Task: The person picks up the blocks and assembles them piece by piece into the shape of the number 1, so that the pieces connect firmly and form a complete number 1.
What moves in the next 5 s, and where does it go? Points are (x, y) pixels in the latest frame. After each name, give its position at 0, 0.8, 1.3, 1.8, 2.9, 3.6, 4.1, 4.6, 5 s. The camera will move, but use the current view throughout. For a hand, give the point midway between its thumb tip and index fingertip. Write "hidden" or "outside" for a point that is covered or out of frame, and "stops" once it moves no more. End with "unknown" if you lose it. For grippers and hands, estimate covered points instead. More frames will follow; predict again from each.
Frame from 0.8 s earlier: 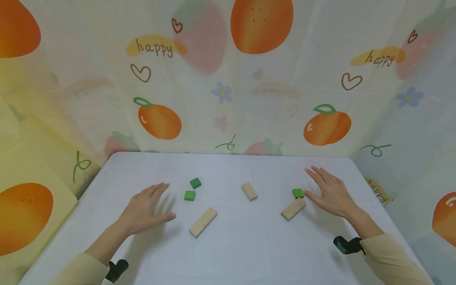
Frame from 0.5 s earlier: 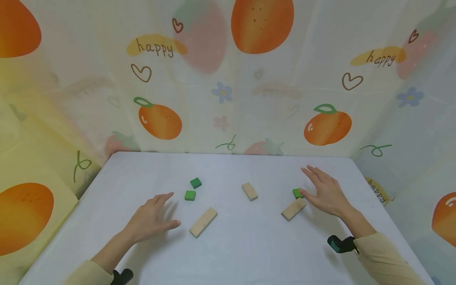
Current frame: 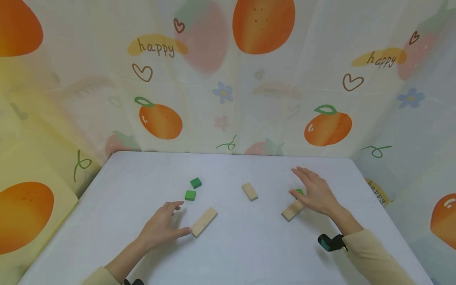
long wooden block: (204, 222) (204, 222) (203, 222) (204, 221) (215, 223) (231, 239) (238, 246) stops
left hand: (184, 214) (194, 227) (194, 229) (195, 228) (203, 226) (218, 239) (225, 245) (226, 247) (226, 248)
right hand: (287, 180) (270, 183) (262, 185) (256, 186) (249, 187) (247, 189) stops

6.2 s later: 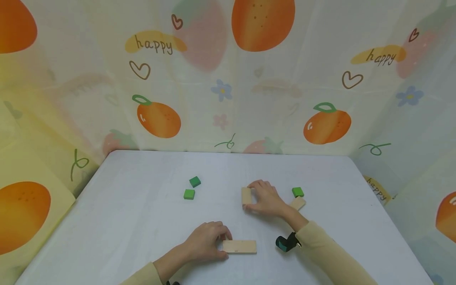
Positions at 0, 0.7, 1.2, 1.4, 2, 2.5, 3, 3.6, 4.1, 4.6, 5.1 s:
short wooden block: (247, 197) (245, 210) (242, 221) (241, 224) (240, 228) stops
right hand: (242, 196) (240, 211) (237, 221) (236, 224) (235, 228) (235, 228) (236, 228) (237, 226) (237, 226) (239, 219) (263, 201)

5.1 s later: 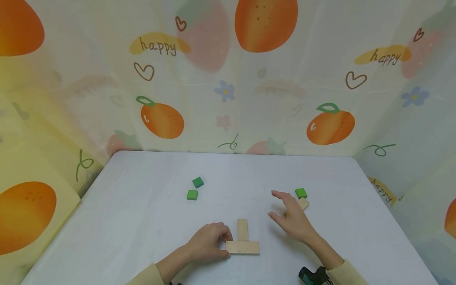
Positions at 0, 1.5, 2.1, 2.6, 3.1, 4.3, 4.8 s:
medium wooden block: (303, 204) (296, 209) (296, 209) (296, 208) (295, 208) (265, 203) (253, 202)
right hand: (266, 202) (296, 208) (295, 208) (294, 208) (292, 207) (260, 202) (249, 202)

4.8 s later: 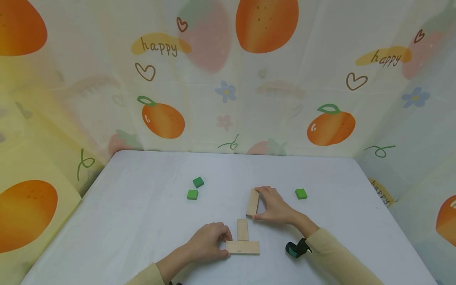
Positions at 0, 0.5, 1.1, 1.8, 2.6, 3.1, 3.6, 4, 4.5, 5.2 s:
medium wooden block: (253, 203) (247, 204) (244, 204) stops
right hand: (249, 202) (243, 203) (240, 203) (238, 204) (238, 203) (238, 202) (238, 202) (238, 201) (240, 197) (251, 189)

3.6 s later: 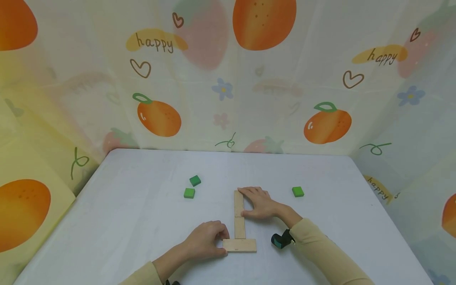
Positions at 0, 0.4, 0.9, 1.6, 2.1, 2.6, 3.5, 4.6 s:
right hand: (235, 200) (235, 199) (237, 196) (249, 187) (264, 180) (277, 178) (292, 183) (293, 190)

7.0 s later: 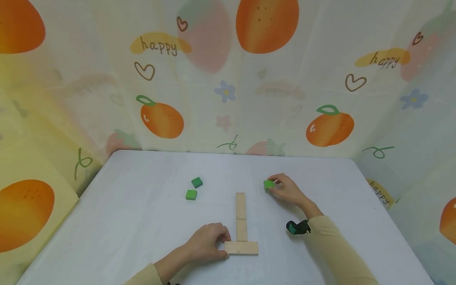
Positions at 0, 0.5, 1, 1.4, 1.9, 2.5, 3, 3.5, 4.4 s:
light green square block: (269, 184) (258, 185) (252, 183) (246, 184) (243, 185) (242, 187) (242, 187) (243, 187) hidden
right hand: (265, 185) (253, 184) (247, 183) (242, 183) (239, 185) stops

